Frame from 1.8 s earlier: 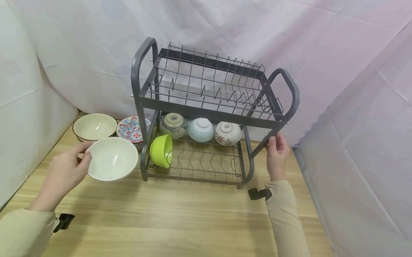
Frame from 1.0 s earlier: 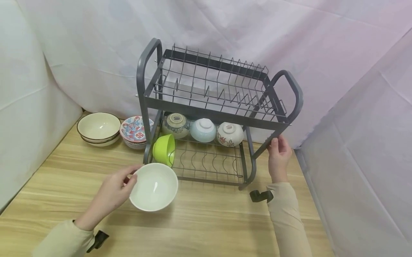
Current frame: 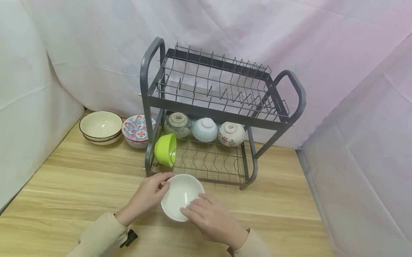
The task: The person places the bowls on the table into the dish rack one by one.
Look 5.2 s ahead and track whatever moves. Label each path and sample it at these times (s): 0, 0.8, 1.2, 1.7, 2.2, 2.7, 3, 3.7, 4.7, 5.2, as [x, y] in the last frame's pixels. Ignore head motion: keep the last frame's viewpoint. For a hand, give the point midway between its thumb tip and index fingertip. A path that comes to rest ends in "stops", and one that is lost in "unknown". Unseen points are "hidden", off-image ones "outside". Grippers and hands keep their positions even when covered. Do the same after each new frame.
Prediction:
plain white bowl: [183, 197] [184, 192] [187, 181] [188, 160] [184, 153] [182, 151] [179, 151] stops
left hand: [171, 180] [170, 171] [149, 153] stops
right hand: [184, 217] [189, 213] [196, 191] [199, 163] [192, 156] [188, 155] [183, 157] [180, 159] [281, 141] [276, 135]

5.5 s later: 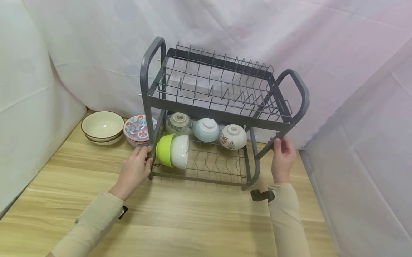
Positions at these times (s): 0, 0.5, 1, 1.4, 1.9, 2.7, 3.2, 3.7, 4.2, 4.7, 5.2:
cream bowl with brown rim: [102, 126] [102, 126] [102, 126] [102, 126] [102, 126] [102, 126] [102, 125] [99, 123] [102, 131] [113, 150] [137, 176]
left hand: [149, 156] [148, 154] [106, 125] [77, 122] [80, 130] [76, 130] [77, 128] [72, 118] [74, 124] [86, 139] [119, 159]

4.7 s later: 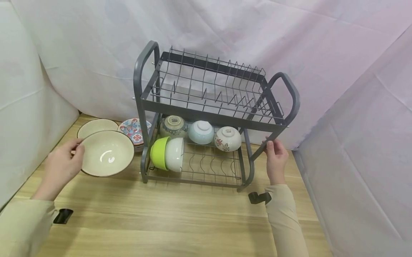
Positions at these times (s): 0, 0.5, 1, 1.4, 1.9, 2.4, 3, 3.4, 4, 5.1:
cream bowl with brown rim: [106, 153] [132, 179] [159, 197] [173, 206] [183, 209] [186, 208] [192, 200] [198, 189] [201, 167] [195, 154]
left hand: [78, 143] [113, 163] [144, 178] [161, 186] [173, 190] [175, 189] [164, 172] [144, 155] stops
right hand: [268, 139] [269, 139] [268, 139] [259, 153] [184, 232] [185, 236] [193, 227] [197, 211] [207, 177] [199, 157]

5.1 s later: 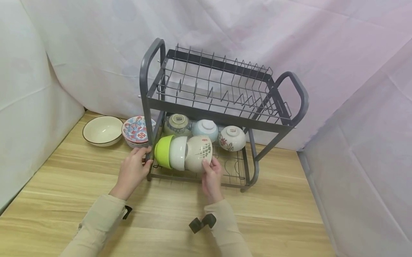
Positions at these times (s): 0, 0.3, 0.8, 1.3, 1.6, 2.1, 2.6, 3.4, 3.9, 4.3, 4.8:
cream bowl with brown rim: [199, 153] [197, 153] [192, 153] stops
left hand: [149, 156] [149, 156] [149, 156] [149, 156] [149, 156] [149, 156] [149, 157] [149, 156] [106, 131] [81, 134] [82, 138]
right hand: [203, 157] [200, 157] [191, 160] [186, 161] [189, 160] [229, 165] [287, 137] [279, 136] stops

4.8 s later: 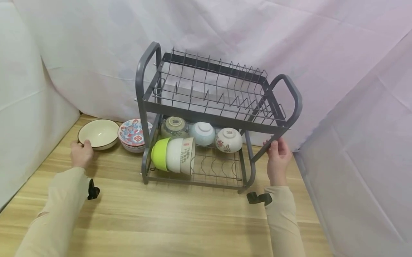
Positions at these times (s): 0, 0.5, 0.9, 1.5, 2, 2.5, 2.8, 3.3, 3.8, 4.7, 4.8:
cream bowl with brown rim: [99, 134] [97, 137] [97, 147] [102, 166] [119, 188] [150, 201] [164, 205] [180, 207] [184, 214] [199, 209] [203, 205]
left hand: [78, 141] [72, 141] [69, 145] [75, 159] [97, 173] [135, 181] [151, 184] [168, 186] [176, 190] [156, 164] [149, 157]
right hand: [274, 137] [274, 138] [274, 138] [274, 138] [274, 138] [274, 138] [273, 138] [225, 190] [191, 239] [202, 238] [204, 234]

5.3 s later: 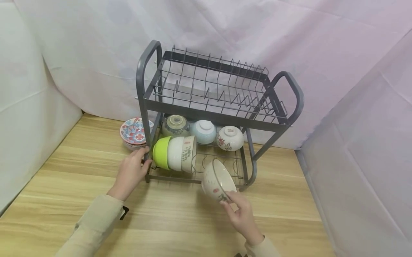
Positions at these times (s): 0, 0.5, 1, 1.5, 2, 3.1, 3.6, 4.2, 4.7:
cream bowl with brown rim: [218, 181] [217, 164] [209, 157] [206, 155] [200, 154] stops
left hand: [148, 155] [148, 156] [148, 156] [148, 156] [148, 156] [148, 156] [148, 157] [148, 156] [128, 142]
right hand: [219, 201] [223, 171] [215, 159] [209, 157] [199, 162] [228, 158] [282, 137] [274, 137] [273, 138]

